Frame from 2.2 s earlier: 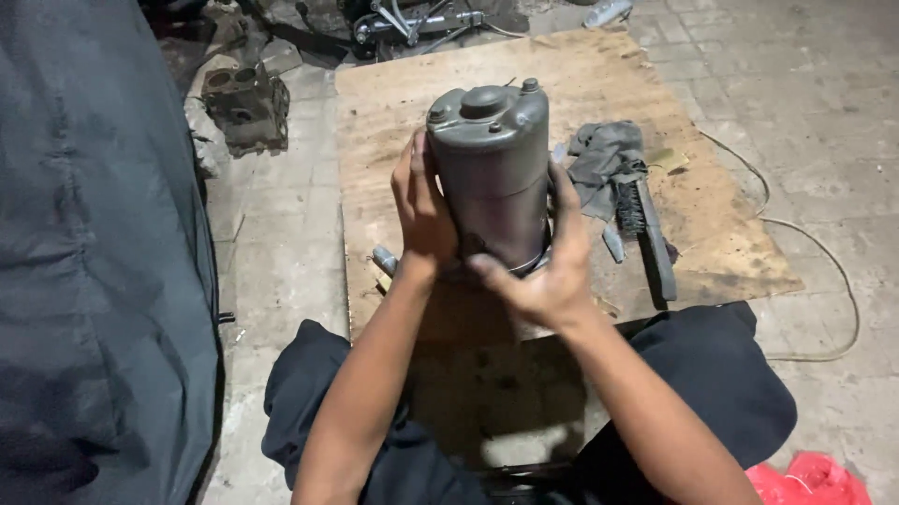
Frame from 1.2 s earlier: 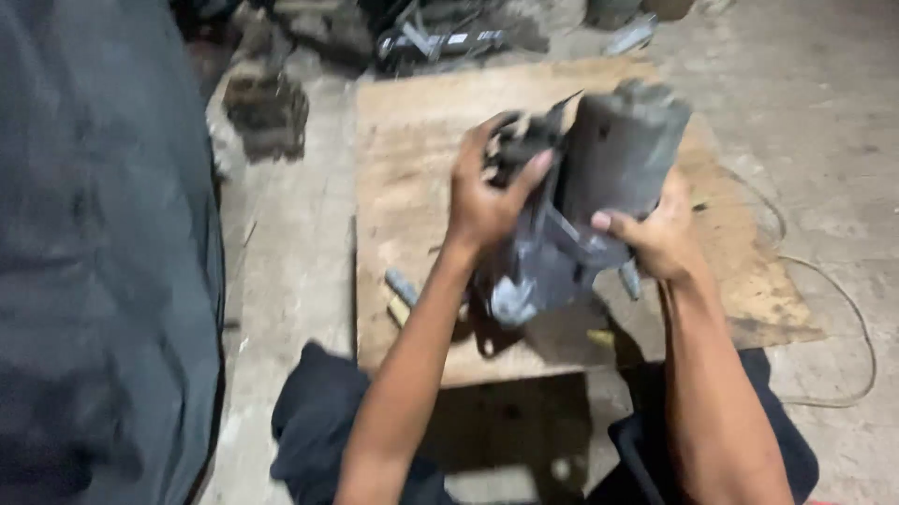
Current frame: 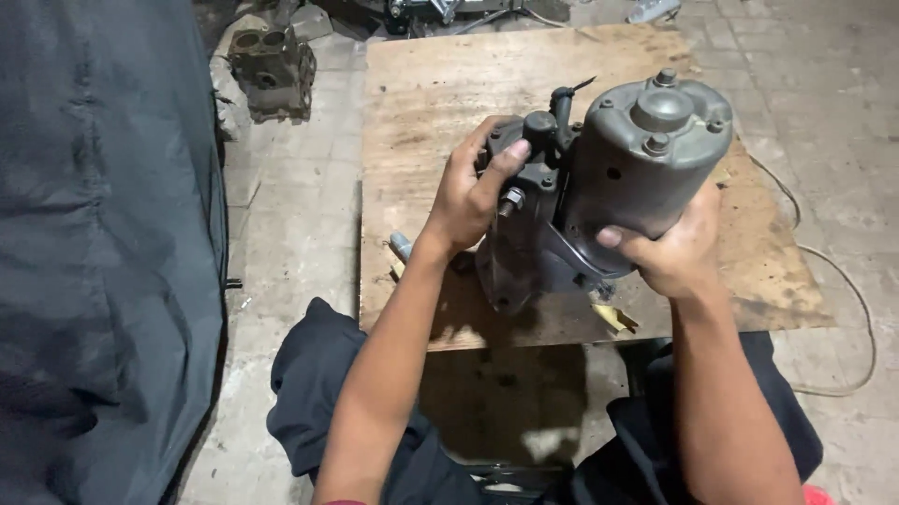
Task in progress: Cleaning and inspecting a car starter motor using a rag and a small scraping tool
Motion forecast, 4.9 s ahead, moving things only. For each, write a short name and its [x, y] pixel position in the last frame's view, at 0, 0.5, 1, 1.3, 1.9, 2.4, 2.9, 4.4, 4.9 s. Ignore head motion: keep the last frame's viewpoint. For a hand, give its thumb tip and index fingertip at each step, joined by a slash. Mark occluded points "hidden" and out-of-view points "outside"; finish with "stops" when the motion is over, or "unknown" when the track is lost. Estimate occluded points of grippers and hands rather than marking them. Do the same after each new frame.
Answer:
grey metal starter motor: [597, 189] [568, 183] [535, 169] [510, 160] [533, 168] [533, 173] [574, 165] [563, 186] [561, 160]
left hand: [523, 140]/[535, 120] [469, 141]/[487, 126] [445, 142]/[460, 132] [420, 165]/[429, 143] [462, 168]/[457, 138] [476, 207]/[466, 139] [556, 238]/[515, 178] [517, 275]/[480, 144] [545, 242]/[498, 151]
right hand: [580, 229]/[627, 155] [661, 132]/[620, 149] [586, 203]/[598, 124] [545, 207]/[571, 117] [596, 187]/[594, 139] [582, 232]/[604, 141] [567, 227]/[618, 154] [585, 251]/[615, 167] [588, 199]/[594, 161]

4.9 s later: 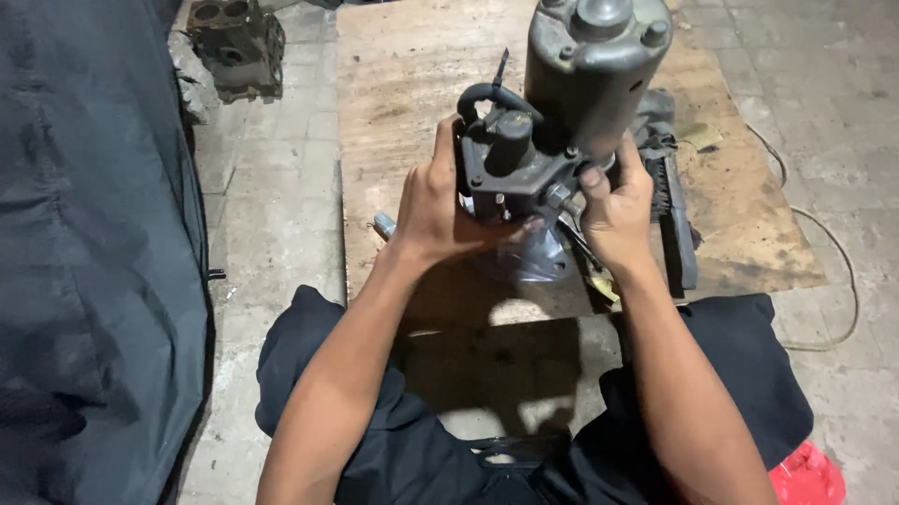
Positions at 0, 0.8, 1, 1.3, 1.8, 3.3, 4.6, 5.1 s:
grey metal starter motor: [555, 126] [543, 132] [526, 119] [508, 134] [469, 140] [509, 143] [498, 150] [499, 151]
grey rag: [655, 121] [655, 121] [655, 121] [655, 121] [655, 121] [671, 156] [626, 174] [642, 158]
large black wire brush: [674, 224] [674, 224] [674, 224] [674, 224] [674, 224] [674, 172] [643, 198] [648, 176]
left hand: [540, 216]/[486, 119] [512, 238]/[470, 156] [481, 210]/[463, 159] [454, 200]/[443, 155] [457, 233]/[411, 142] [469, 228]/[445, 143] [466, 235]/[436, 156] [465, 239]/[435, 155]
right hand: [584, 168]/[588, 126] [571, 189]/[567, 108] [572, 168]/[566, 85] [551, 193]/[561, 95] [614, 162]/[554, 107] [695, 193]/[696, 155] [671, 134]/[679, 140] [719, 74]/[721, 89]

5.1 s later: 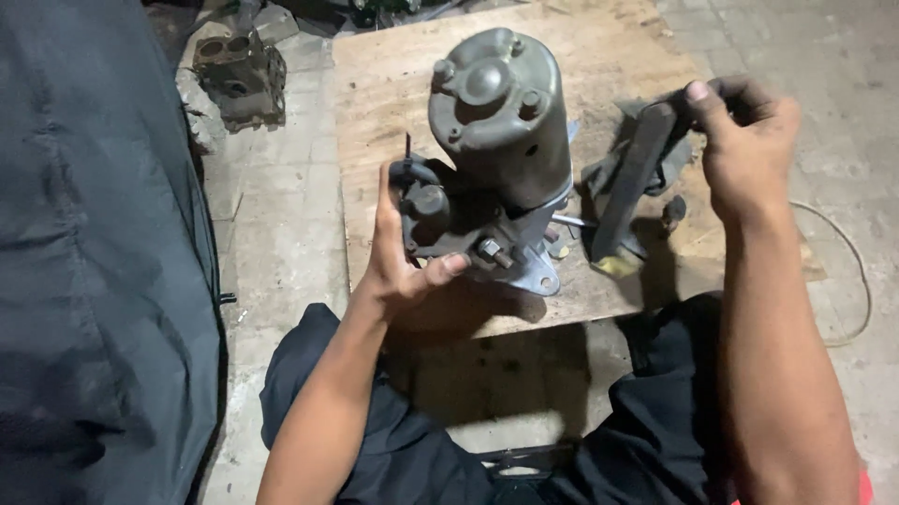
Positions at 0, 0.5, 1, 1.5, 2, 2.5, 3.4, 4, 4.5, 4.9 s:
grey metal starter motor: [485, 168] [515, 168] [564, 151] [520, 152] [487, 164] [518, 173] [544, 154] [531, 159] [528, 161] [548, 145]
grey rag: [625, 166] [632, 131] [640, 119] [652, 104] stops
large black wire brush: [632, 182] [662, 65] [657, 97] [651, 130] [607, 182] [623, 182] [628, 175] [591, 262] [588, 254] [592, 232]
left hand: [457, 253]/[425, 175] [481, 267]/[451, 181] [516, 228]/[495, 133] [456, 210]/[453, 118] [409, 222]/[419, 128] [458, 222]/[464, 166] [483, 172]/[493, 130] [481, 196]/[471, 142] [487, 206]/[466, 148] [521, 166]/[496, 129]
right hand: [696, 81]/[700, 94] [708, 7]/outside [592, 123]/[595, 129] [644, 150]/[650, 115] [625, 198]/[600, 167] [629, 193]/[600, 168] [639, 189]/[621, 161] [557, 248]/[572, 231] [547, 223]/[545, 200] [591, 260]/[588, 231]

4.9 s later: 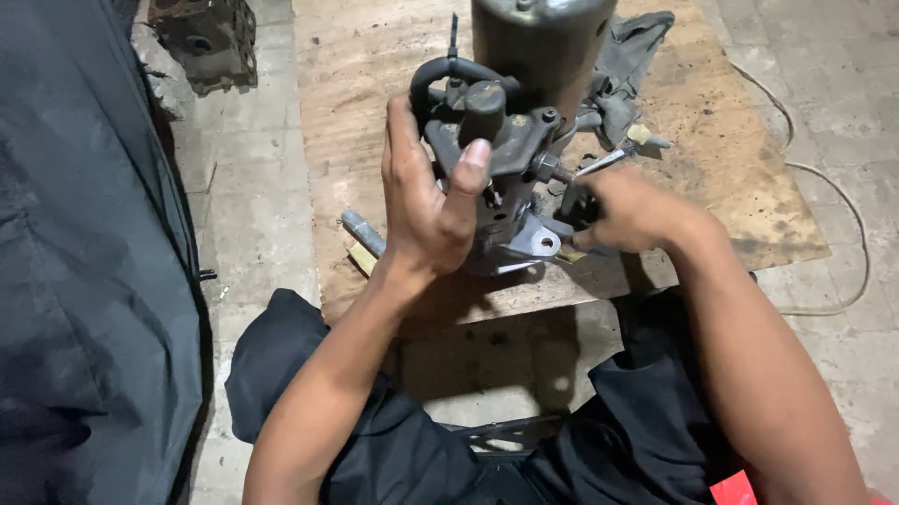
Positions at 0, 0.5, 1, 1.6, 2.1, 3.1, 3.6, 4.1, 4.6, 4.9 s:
grey metal starter motor: [513, 119] [542, 122] [527, 127] [543, 112] [564, 100] [564, 39] [572, 56] [567, 54] [567, 49] [571, 43]
large black wire brush: [576, 210] [569, 218] [556, 223] [562, 225] [565, 220] [573, 199] stops
small metal-handled wire brush: [598, 164] [598, 164] [598, 164] [598, 164] [640, 162] [750, 156] [734, 98] [637, 211] [627, 204] [609, 198]
left hand: [477, 147]/[452, 99] [506, 155]/[470, 101] [494, 186]/[450, 121] [514, 150]/[466, 88] [531, 160]/[480, 97] [522, 140]/[509, 31] [520, 152]/[542, 62] stops
right hand: [574, 243]/[571, 209] [558, 234]/[560, 212] [561, 243]/[549, 219] [574, 247]/[554, 217] [629, 177]/[595, 153] [660, 108]/[679, 77] [679, 81]/[706, 82] [622, 172]/[638, 175] [623, 186]/[618, 178] [630, 191]/[636, 206]

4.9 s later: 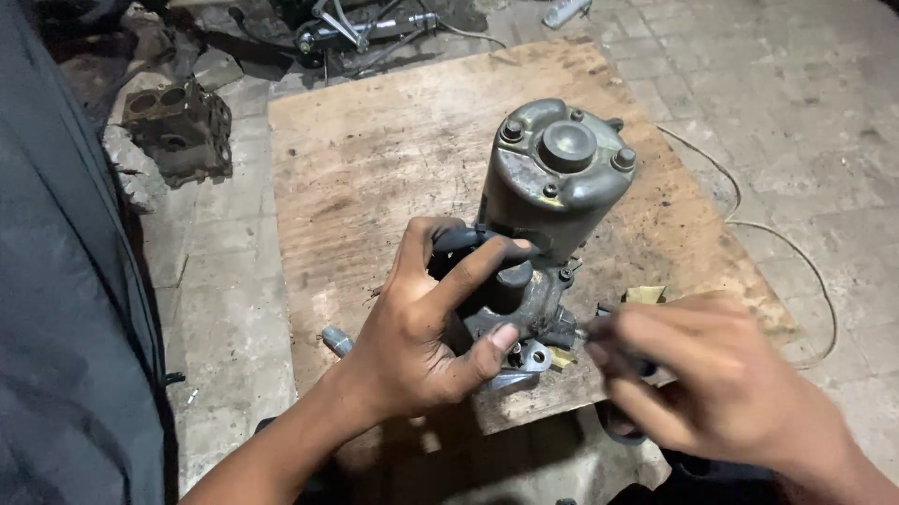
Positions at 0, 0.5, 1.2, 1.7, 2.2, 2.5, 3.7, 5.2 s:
small metal-handled wire brush: [590, 337] [641, 319] [611, 344] [607, 339] [604, 411] [608, 434] [573, 311] [573, 311]
dark scrap of sandpaper: [664, 330] [664, 330] [664, 330] [664, 330] [664, 330] [664, 330] [623, 312] [560, 325]
right hand: [611, 350]/[619, 361] [640, 349]/[641, 342] [614, 351]/[603, 343] [618, 341]/[617, 342] [614, 392]/[611, 392] [602, 413]/[627, 431] [618, 322]/[610, 308] [566, 336]/[566, 303]

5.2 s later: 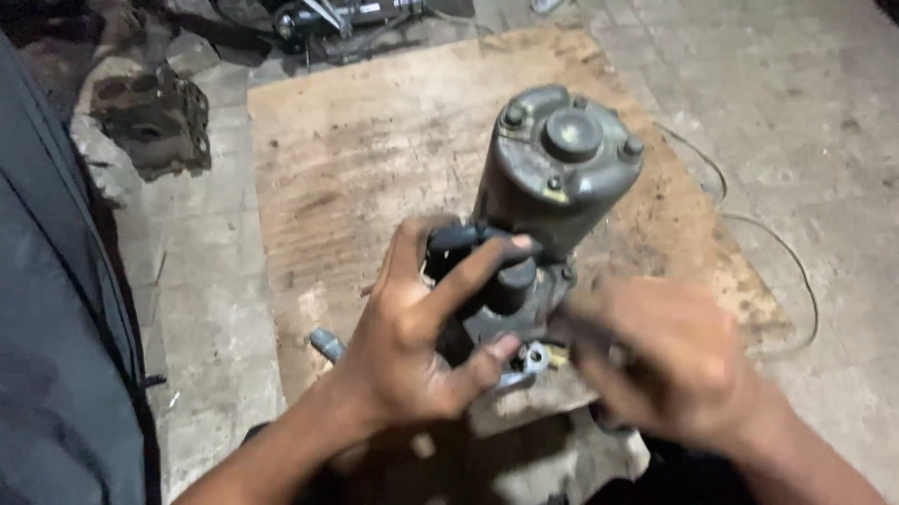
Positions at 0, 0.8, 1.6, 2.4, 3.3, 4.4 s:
dark scrap of sandpaper: [569, 330] [574, 333] [572, 298] [561, 338] [570, 357] [598, 330]
right hand: [574, 339]/[573, 305] [585, 327]/[571, 303] [584, 318]/[562, 313] [579, 340]/[570, 336] [576, 345]/[563, 335] [619, 331]/[566, 304]

